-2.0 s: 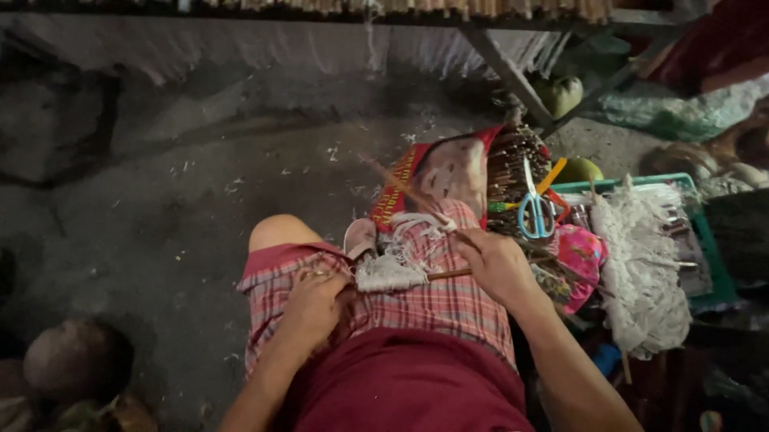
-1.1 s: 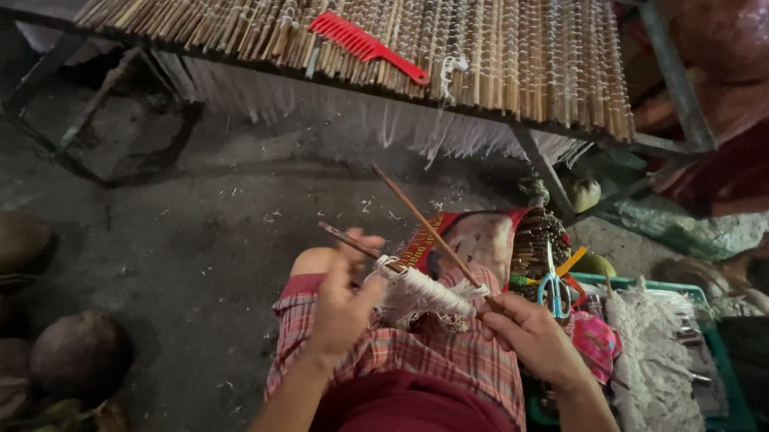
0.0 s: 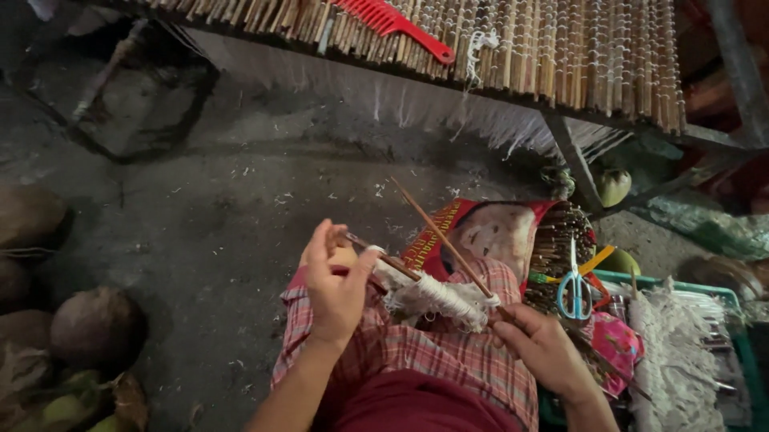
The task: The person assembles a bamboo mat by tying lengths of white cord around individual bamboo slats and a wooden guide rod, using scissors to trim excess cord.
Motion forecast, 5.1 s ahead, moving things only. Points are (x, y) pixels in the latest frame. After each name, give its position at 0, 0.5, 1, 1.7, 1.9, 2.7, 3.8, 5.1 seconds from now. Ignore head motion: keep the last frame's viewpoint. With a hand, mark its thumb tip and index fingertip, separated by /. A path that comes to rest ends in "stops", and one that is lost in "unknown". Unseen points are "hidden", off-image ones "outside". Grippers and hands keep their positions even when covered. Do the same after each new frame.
thin light-brown bamboo stick: (485, 292) (462, 345) (458, 335) (518, 226) (703, 99) (507, 205) (511, 197) (399, 410)
small bundle of white cords: (435, 302) (384, 294) (376, 290) (476, 254) (547, 186) (497, 263) (474, 254) (387, 316)
dark wooden rod wrapped with white cords: (451, 302) (427, 345) (430, 333) (438, 341) (434, 341) (445, 327) stops
left hand: (374, 254)/(336, 225) (303, 248)/(318, 252) (330, 249)/(347, 254) (438, 302)/(443, 286) (431, 310)/(409, 316) (473, 279)/(476, 275) (447, 289)/(445, 275) (389, 225)/(394, 234)
right hand: (496, 325)/(493, 331) (479, 368)/(470, 352) (474, 358)/(467, 345) (530, 261)/(521, 242) (706, 170)/(705, 139) (576, 251)/(560, 229) (563, 236)/(551, 220) (427, 394)/(453, 408)

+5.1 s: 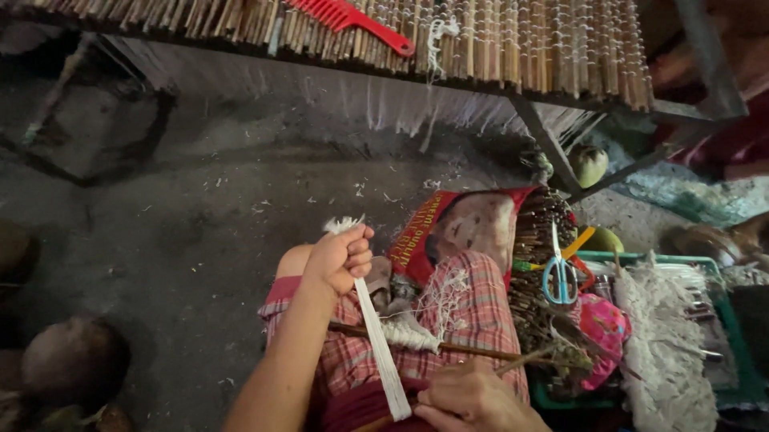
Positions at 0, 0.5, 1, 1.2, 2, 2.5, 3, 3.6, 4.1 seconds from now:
thin light-brown bamboo stick: (384, 422) (397, 400) stops
small bundle of white cords: (370, 322) (371, 333) (382, 339) (380, 342) (384, 358) stops
blue-handled scissors: (558, 264) (558, 264) (558, 259) (559, 256) (461, 322) (460, 323) (459, 326) (465, 316) (453, 318)
left hand: (364, 227)/(370, 236) (404, 268)/(402, 282) (425, 282)/(421, 295) (420, 284)/(417, 298) (431, 318)/(425, 317) (431, 321)/(422, 308) (426, 331)/(409, 332) (417, 299)/(423, 295) (417, 296)/(413, 320)
right hand: (410, 405)/(439, 416) (470, 322)/(486, 286) (545, 284)/(567, 266) (549, 283)/(565, 260) (452, 365)/(446, 288) (453, 363)/(452, 304) (447, 370)/(449, 310) (445, 359)/(455, 304) (434, 362)/(444, 310)

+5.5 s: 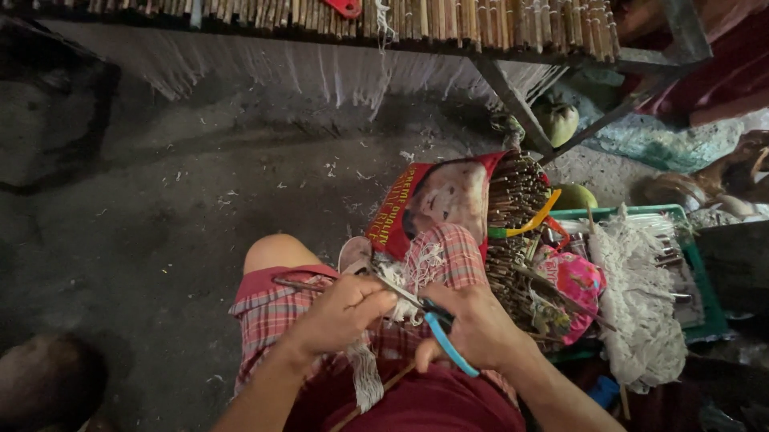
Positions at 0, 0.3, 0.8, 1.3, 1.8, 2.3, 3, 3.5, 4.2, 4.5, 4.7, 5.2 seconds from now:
thin light-brown bamboo stick: (379, 391) (379, 391) (379, 391) (379, 391) (379, 391) (379, 391) (379, 391) (379, 391) (410, 226) (449, 160) (441, 141) (364, 181)
small bundle of white cords: (359, 353) (361, 348) (360, 347) (358, 336) (361, 330) (360, 338) (359, 345) (357, 336) (371, 244) (451, 180) (447, 176) (358, 219)
dark wooden rod wrapped with white cords: (402, 308) (402, 308) (402, 308) (402, 308) (402, 308) (402, 308) (402, 308) (402, 308) (402, 308) (391, 328) (390, 327) (381, 312)
blue-handled scissors: (428, 311) (429, 314) (426, 314) (440, 306) (430, 302) (420, 300) (454, 248) (519, 212) (534, 225) stops
left hand: (394, 298)/(377, 320) (387, 298)/(371, 317) (382, 300)/(371, 317) (381, 274)/(370, 297) (368, 249)/(353, 279) (390, 273)/(383, 291) (380, 281)/(384, 288) (381, 284)/(378, 295) (330, 258)/(302, 237) (332, 327)/(325, 329) (359, 309)/(348, 321) (366, 251)/(379, 260)
right hand: (406, 361)/(414, 303) (415, 371)/(413, 304) (409, 373)/(407, 303) (415, 343)/(415, 296) (434, 322)/(422, 285) (400, 341)/(402, 292) (453, 265)/(461, 232) (513, 229)/(525, 229) (474, 283)/(466, 272) (497, 255)/(479, 247) (479, 264)/(460, 238) (394, 324)/(377, 308)

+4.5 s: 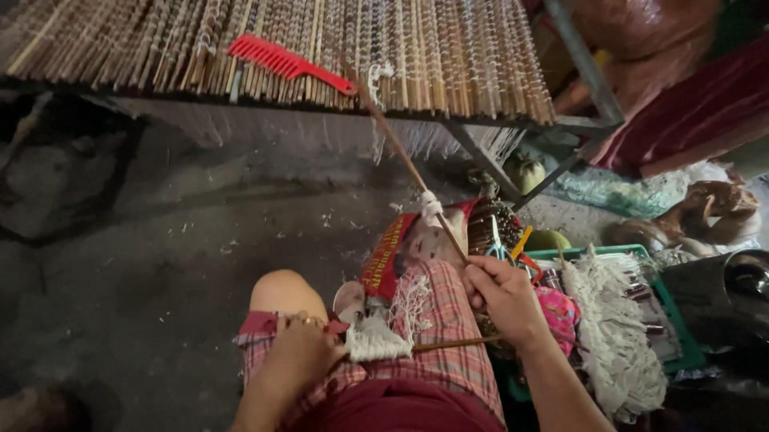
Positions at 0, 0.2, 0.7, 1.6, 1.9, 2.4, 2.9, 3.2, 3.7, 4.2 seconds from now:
thin light-brown bamboo stick: (428, 196) (420, 181) (363, 211) (352, 259) (352, 263) (388, 265) (352, 264) (361, 268) (359, 267) (357, 273)
small bundle of white cords: (430, 211) (426, 209) (356, 244) (382, 282) (371, 280) (399, 288) (368, 290) (381, 283) (386, 280) (390, 286)
left hand: (330, 351)/(323, 353) (356, 325)/(346, 337) (363, 263)/(373, 271) (330, 268)/(323, 268) (335, 270)/(327, 271) (378, 277)/(366, 278) (367, 269)/(348, 283) (374, 271)/(344, 293) (381, 266)/(336, 301) (380, 270)/(340, 304)
right hand: (470, 271)/(456, 266) (456, 279)/(440, 260) (387, 342)/(371, 329) (479, 259)/(472, 248) (478, 264)/(469, 252) (415, 285)/(405, 274) (473, 228)/(455, 236) (394, 275)/(385, 268) (407, 272)/(398, 268) (427, 259)/(413, 263)

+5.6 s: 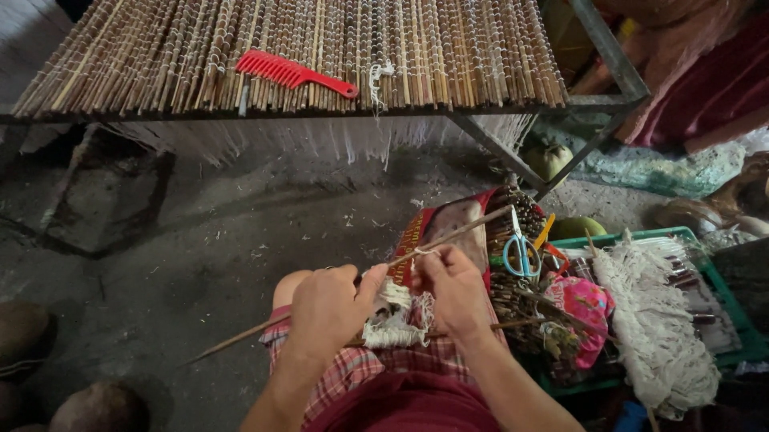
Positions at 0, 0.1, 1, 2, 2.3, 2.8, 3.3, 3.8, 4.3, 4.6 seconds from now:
thin light-brown bamboo stick: (367, 275) (368, 277) (365, 277) (353, 280) (355, 278) (370, 282) (337, 261) (298, 219) (324, 231) (336, 248)
small bundle of white cords: (394, 293) (388, 295) (385, 291) (380, 295) (378, 298) (398, 299) (370, 278) (338, 255) (354, 259) (371, 269)
left hand: (382, 269)/(349, 308) (385, 268)/(351, 309) (390, 275)/(346, 306) (381, 271)/(340, 302) (385, 274)/(343, 305) (396, 274)/(352, 304) (362, 259)/(320, 292) (343, 213)/(295, 239) (352, 228)/(317, 245) (358, 247)/(324, 264)
right hand: (420, 263)/(410, 264) (399, 278)/(391, 272) (409, 268)/(401, 281) (440, 261)/(428, 268) (448, 258)/(437, 259) (460, 270)/(461, 283) (456, 258)/(464, 273) (431, 267)/(433, 279) (385, 237)/(383, 239) (378, 225)/(382, 236)

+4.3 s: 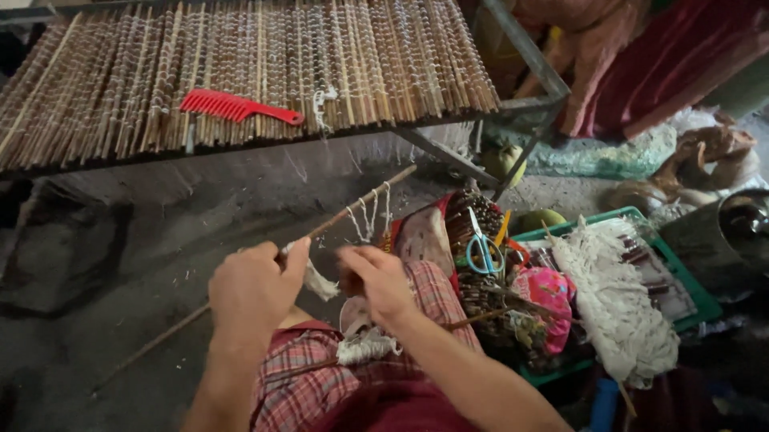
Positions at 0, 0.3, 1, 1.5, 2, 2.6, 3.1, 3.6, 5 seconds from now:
thin light-brown bamboo stick: (282, 256) (296, 271) (316, 276) (314, 276) (296, 282) (320, 277) (325, 278) (328, 279) (320, 288)
small bundle of white cords: (315, 280) (333, 286) (332, 294) (331, 303) (306, 303) (325, 308) (330, 316) stops
left hand: (308, 249)/(277, 271) (316, 267)/(286, 289) (313, 278)/(289, 307) (319, 274)/(289, 305) (305, 275)/(279, 324) (316, 280)/(294, 314) (317, 284)/(294, 315) stops
right hand: (346, 254)/(344, 256) (336, 243)/(342, 254) (339, 280)/(337, 273) (339, 278)/(341, 273) (360, 250)/(371, 256) (373, 258)/(367, 259) (341, 284)/(341, 274) (337, 290)/(341, 291) (345, 281)/(345, 286)

